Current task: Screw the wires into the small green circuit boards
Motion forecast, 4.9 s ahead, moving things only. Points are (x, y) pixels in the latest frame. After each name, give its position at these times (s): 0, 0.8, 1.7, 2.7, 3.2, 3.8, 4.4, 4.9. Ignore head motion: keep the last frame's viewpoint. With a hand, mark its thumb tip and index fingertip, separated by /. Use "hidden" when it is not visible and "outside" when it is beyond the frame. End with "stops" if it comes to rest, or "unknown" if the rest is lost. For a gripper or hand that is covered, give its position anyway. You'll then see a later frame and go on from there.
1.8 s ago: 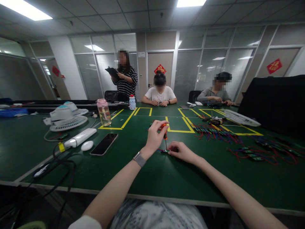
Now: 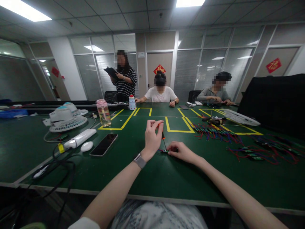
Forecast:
left hand: (162, 124)/(164, 122) (168, 127)/(171, 121) (168, 129)/(170, 123) (169, 129)/(169, 124) (168, 127)/(170, 124) stops

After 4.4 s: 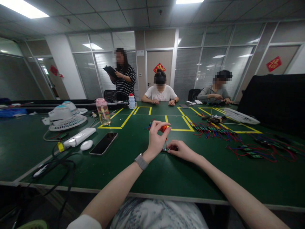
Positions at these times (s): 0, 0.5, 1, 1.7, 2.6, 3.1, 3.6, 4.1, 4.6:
left hand: (169, 127)/(170, 125) (169, 128)/(171, 124) (167, 126)/(169, 120) (168, 127)/(169, 122) (163, 125)/(167, 119) (166, 126)/(167, 124) (166, 126)/(168, 119) (164, 126)/(167, 117) (162, 124)/(166, 118)

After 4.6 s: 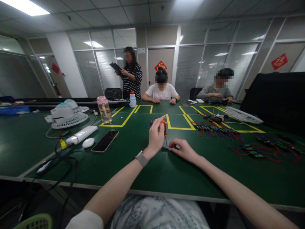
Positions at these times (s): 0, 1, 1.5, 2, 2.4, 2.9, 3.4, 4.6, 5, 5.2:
orange-handled screwdriver: (165, 132) (154, 123) (162, 136) (164, 142) (165, 143) (165, 143) (165, 143) (158, 135) (151, 135) (152, 137)
red and blue wires: hidden (159, 146) hidden hidden hidden hidden hidden (168, 139) stops
left hand: (163, 123)/(167, 116) (157, 119)/(158, 112) (169, 144)/(170, 134) (164, 150)/(170, 142) (164, 151)/(170, 143) (164, 151)/(171, 141) (164, 151)/(171, 142) (163, 140)/(160, 139) (155, 140)/(151, 139) (156, 143)/(152, 140)
right hand: (169, 149)/(170, 149) (170, 149)/(168, 149) (169, 149)/(167, 150) (169, 148)/(168, 150) (169, 148)/(167, 150) (169, 148)/(166, 151) (170, 149)/(167, 151) (176, 141)/(175, 142) stops

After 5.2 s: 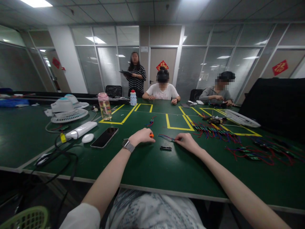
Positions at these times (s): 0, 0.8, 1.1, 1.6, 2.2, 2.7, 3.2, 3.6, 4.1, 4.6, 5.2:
orange-handled screwdriver: (152, 135) (145, 131) (147, 132) stops
small green circuit board: (166, 148) (175, 149) (217, 162) (262, 170) (261, 165) stops
red and blue wires: (167, 138) (164, 150) (204, 156) (248, 162) (248, 158) stops
left hand: (155, 142)/(151, 138) (148, 136)/(145, 134) (149, 137)/(147, 135) (150, 137)/(147, 136) stops
right hand: (175, 141)/(174, 142) (179, 152)/(177, 154) (223, 168)/(221, 168) (271, 179)/(268, 174) (266, 169)/(269, 169) (262, 169)/(264, 170) (267, 172)/(266, 172) (267, 171)/(265, 171) (266, 170)/(266, 170) (262, 168)/(261, 167) (264, 168)/(264, 169)

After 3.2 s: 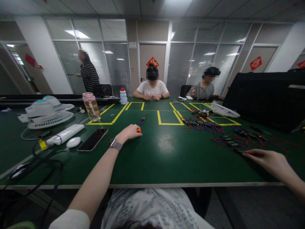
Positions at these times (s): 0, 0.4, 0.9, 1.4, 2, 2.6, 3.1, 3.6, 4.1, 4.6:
small green circuit board: (239, 151) (239, 151) (238, 151) (237, 150) (238, 151) (238, 151) (238, 151) (236, 148) (236, 147) (235, 145)
right hand: (244, 155)/(244, 155) (244, 155)/(243, 155) (243, 154)/(243, 154) (241, 153)/(240, 152) (242, 153)/(242, 153) (243, 154)/(241, 153) (244, 153)/(240, 152) (238, 151)/(239, 151) (239, 150)/(239, 150) (240, 149)/(238, 148)

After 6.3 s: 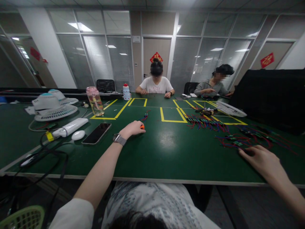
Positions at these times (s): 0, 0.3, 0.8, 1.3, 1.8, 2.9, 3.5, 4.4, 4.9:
red and blue wires: (232, 147) (232, 147) (232, 146) (237, 151) hidden (240, 153) (236, 150) stops
right hand: (238, 150)/(244, 154) (238, 149)/(245, 153) (238, 147)/(245, 153) (246, 155)/(246, 155) unknown

